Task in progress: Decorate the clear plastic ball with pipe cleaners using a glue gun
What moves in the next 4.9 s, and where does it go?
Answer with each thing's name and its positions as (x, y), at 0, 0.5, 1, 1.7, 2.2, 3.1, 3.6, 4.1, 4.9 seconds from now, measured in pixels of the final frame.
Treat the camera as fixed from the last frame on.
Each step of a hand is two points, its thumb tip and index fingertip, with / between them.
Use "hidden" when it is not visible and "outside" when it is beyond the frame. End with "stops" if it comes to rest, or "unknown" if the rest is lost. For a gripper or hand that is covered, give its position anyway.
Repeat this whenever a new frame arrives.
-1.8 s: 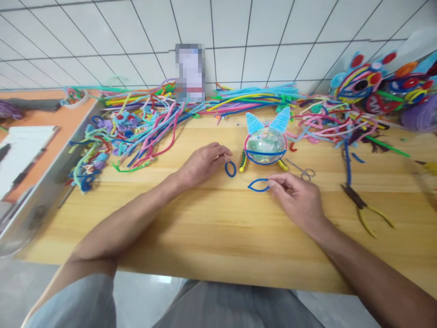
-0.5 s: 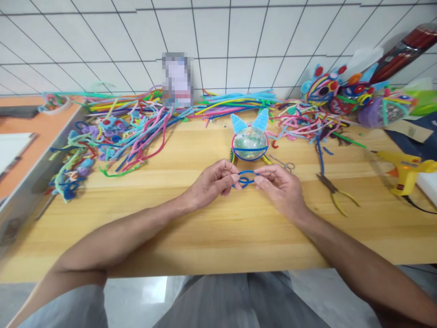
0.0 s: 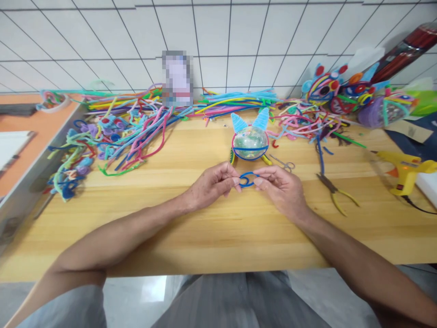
yellow glue gun: (406, 168) (406, 168) (406, 168) (406, 168) (406, 168) (406, 168) (406, 168) (407, 169) (336, 144)
left hand: (243, 180)/(238, 183) (235, 172)/(231, 173) (220, 158)/(207, 173) (248, 162)/(234, 128) (247, 160)/(236, 133) (246, 163)/(235, 128) (243, 157)/(234, 129) (251, 161)/(244, 124) (254, 164)/(243, 133)
right hand: (253, 180)/(252, 174) (251, 177)/(251, 174) (252, 180)/(254, 187) (255, 161)/(266, 137) (253, 159)/(262, 137) (254, 155)/(273, 125) (319, 139)/(310, 145) (395, 168)/(415, 181) (314, 148)/(315, 152)

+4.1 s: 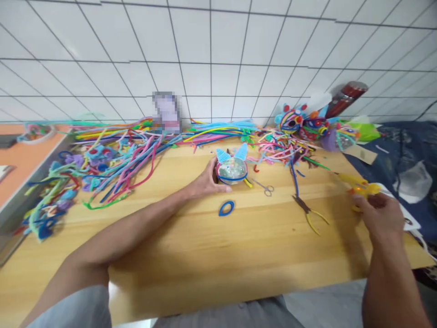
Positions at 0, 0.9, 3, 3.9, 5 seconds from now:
yellow glue gun: (362, 189) (293, 175) (263, 159) hidden (351, 179)
left hand: (234, 191)/(228, 154) (238, 190)/(228, 161) (235, 190)/(229, 159) (225, 157)/(225, 160) (223, 159)/(222, 164)
right hand: (352, 189)/(367, 201) (282, 182)/(284, 184) (271, 171)/(276, 179) unknown

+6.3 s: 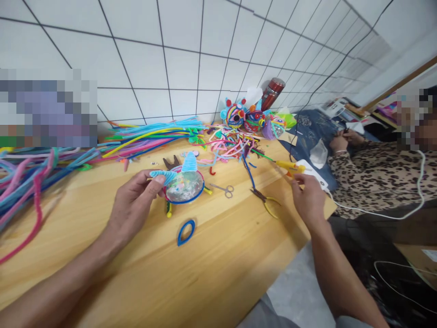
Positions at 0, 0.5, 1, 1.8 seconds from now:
left hand: (163, 178)/(163, 187) (166, 177)/(165, 185) (163, 175)/(162, 185) (155, 170)/(159, 180)

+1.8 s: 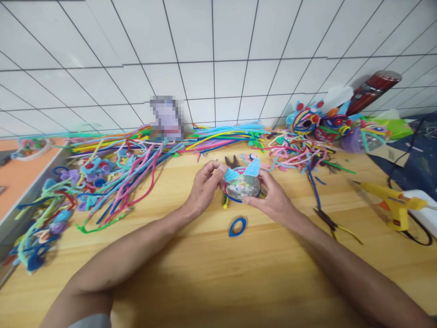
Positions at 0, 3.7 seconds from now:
left hand: (228, 166)/(227, 175) (247, 198)/(237, 169)
right hand: (241, 197)/(245, 171) (250, 190)/(255, 169)

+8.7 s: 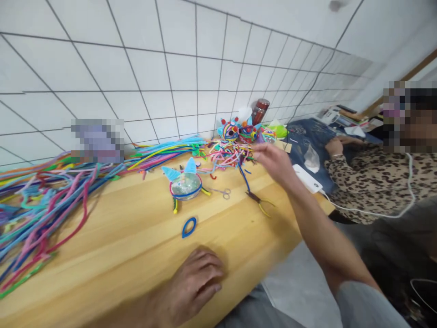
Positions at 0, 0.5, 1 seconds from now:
white tissue: (244, 114) (239, 126) (229, 148)
left hand: (220, 286)/(226, 280) (225, 279)/(217, 283) (210, 275)/(207, 236)

